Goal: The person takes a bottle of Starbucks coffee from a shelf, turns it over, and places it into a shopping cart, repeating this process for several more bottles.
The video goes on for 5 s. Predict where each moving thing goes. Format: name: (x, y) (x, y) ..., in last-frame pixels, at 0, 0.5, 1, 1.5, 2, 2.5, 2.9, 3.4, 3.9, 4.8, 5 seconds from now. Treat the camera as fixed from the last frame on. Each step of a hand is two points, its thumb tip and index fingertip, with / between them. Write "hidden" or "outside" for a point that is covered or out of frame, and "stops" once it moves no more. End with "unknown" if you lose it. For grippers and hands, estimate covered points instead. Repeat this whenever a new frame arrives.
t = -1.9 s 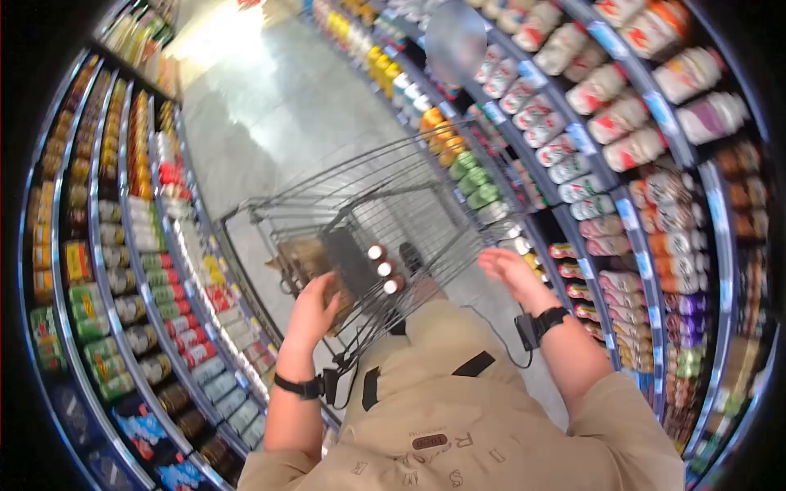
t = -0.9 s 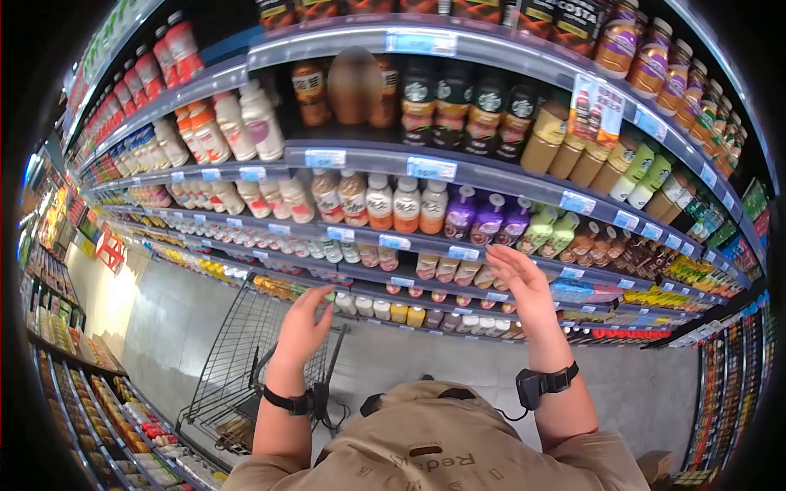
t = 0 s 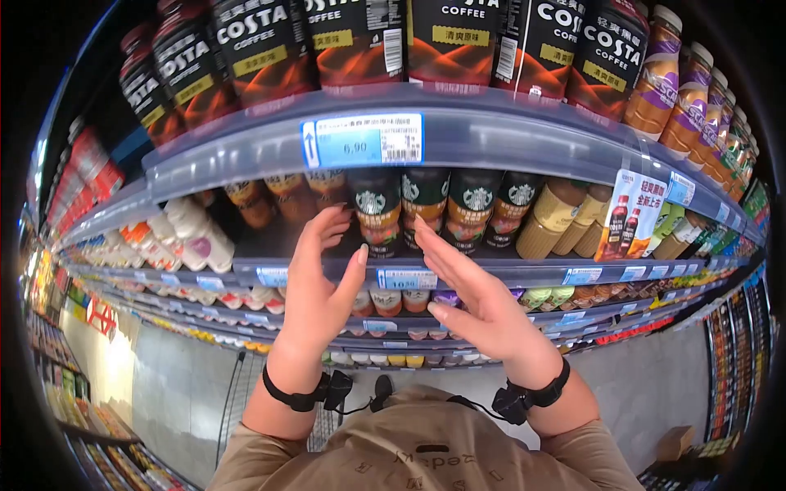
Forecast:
black Starbucks coffee bottle: (378, 211) (376, 217) (358, 209) (347, 317) (319, 450) outside outside outside (249, 485) (279, 460) (280, 459)
left hand: (361, 251)/(340, 207) (380, 236)/(364, 189) (364, 223)/(339, 180) (362, 340)/(329, 299) (340, 465)/(279, 427) outside outside outside (249, 488)/(240, 483) (281, 462)/(276, 463) (281, 461)/(278, 462)
right hand: (434, 309)/(423, 231) (409, 301)/(406, 221) (397, 306)/(387, 216) (423, 402)/(389, 328) (365, 469)/(327, 431) outside outside outside (262, 486)/(249, 477) (287, 464)/(280, 456) (288, 463)/(281, 455)

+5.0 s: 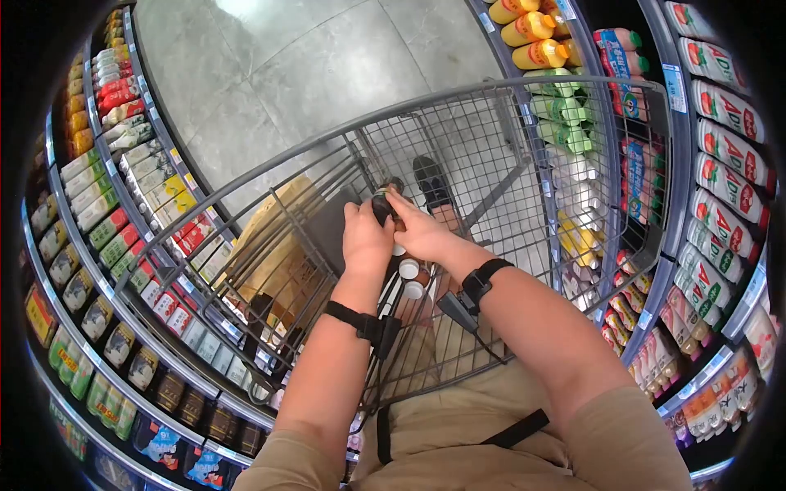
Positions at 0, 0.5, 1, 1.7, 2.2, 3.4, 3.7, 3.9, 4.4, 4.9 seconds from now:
left hand: (392, 219)/(371, 203) (384, 237)/(358, 218) (307, 438)/(281, 420) outside (631, 483)/(650, 475) unknown
right hand: (395, 231)/(389, 191) (415, 238)/(407, 200) (547, 362)/(543, 322) (589, 447)/(600, 433) (603, 468)/(617, 460) unknown

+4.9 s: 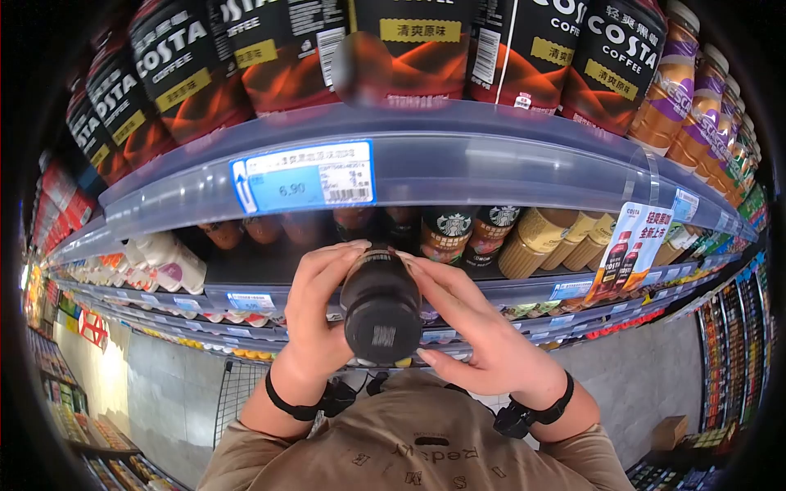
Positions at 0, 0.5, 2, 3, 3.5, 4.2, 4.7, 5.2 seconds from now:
black Starbucks coffee bottle: (381, 298) (358, 401) outside (254, 470) (265, 462) (267, 463) (267, 463) hidden
left hand: (391, 302)/(357, 250) (398, 424)/(358, 388) outside (252, 468)/(249, 472) (269, 464)/(268, 470) (250, 486)/(246, 485) outside outside
right hand: (429, 349)/(409, 267) (413, 426)/(379, 383) outside (259, 473)/(256, 464) (267, 468)/(267, 460) (263, 456)/(264, 452) (287, 466)/(281, 461) (363, 465)/(352, 455)

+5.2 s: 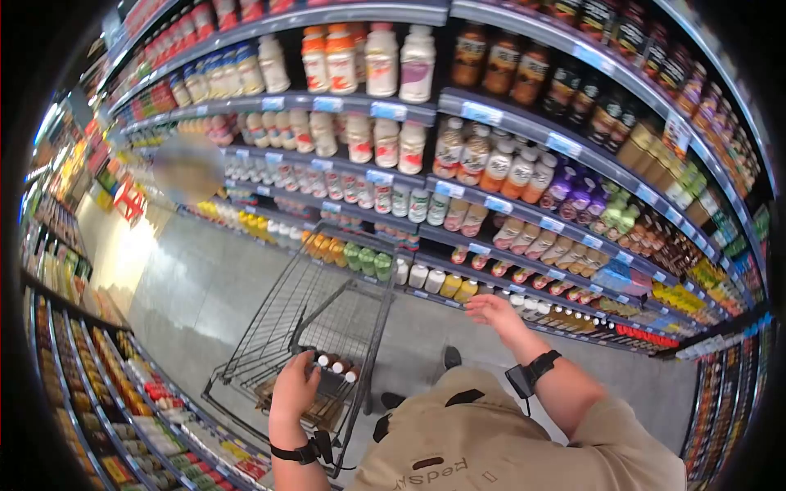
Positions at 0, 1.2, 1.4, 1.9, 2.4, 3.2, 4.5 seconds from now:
black Starbucks coffee bottle: (604, 119) (604, 119) (604, 119) (604, 122) (602, 126) (606, 204) (373, 383)
left hand: (318, 370)/(311, 354) (603, 171)/(602, 155) (613, 137)/(611, 119) (608, 103)/(604, 92) (613, 119)/(608, 97) (631, 207)/(637, 170) (342, 410)/(327, 391)
right hand: (480, 309)/(469, 301) (646, 210)/(646, 183) (639, 173)/(641, 142) (630, 133)/(634, 109) (628, 136)/(631, 110) (609, 215)/(607, 184) (393, 376)/(379, 372)

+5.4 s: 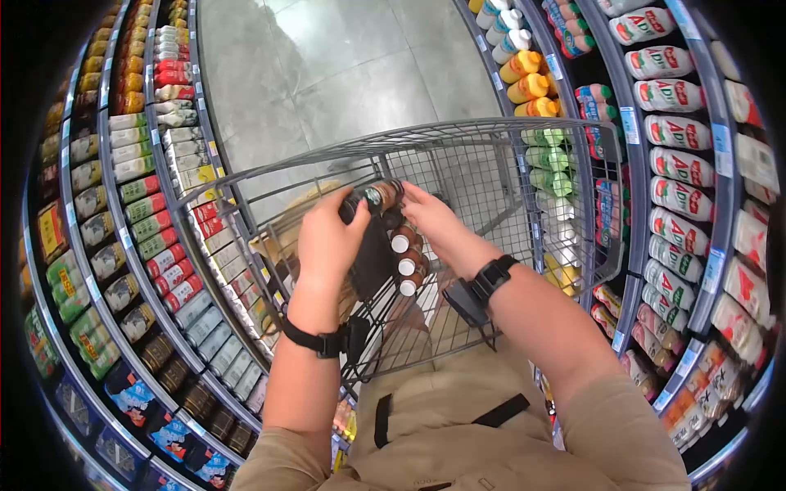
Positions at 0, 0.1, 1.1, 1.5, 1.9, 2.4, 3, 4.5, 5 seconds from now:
black Starbucks coffee bottle: (372, 199) (371, 189) (379, 173) stops
left hand: (366, 206)/(349, 194) (367, 192)/(350, 181) (379, 183)/(359, 169) (351, 226)/(334, 202) (246, 350)/(234, 326) (296, 416)/(290, 390) outside/(629, 481) unknown
right hand: (400, 208)/(393, 184) (398, 200)/(394, 177) (420, 208)/(412, 190) (461, 238)/(451, 217) (521, 349)/(514, 323) (569, 440)/(573, 423) (580, 489)/(587, 481) unknown

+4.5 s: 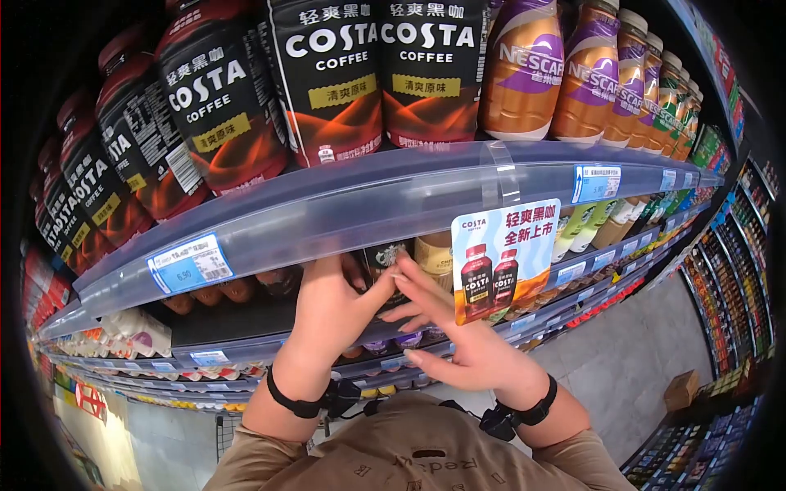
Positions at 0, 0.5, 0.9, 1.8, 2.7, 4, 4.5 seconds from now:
black Starbucks coffee bottle: (387, 264) (394, 299) (404, 363) outside outside outside outside
left hand: (392, 273)/(356, 229) (404, 326)/(381, 268) (416, 389)/(407, 360) outside outside outside outside
right hand: (413, 356)/(394, 276) (427, 350)/(412, 281) (435, 389)/(413, 342) outside/(356, 483) outside outside outside

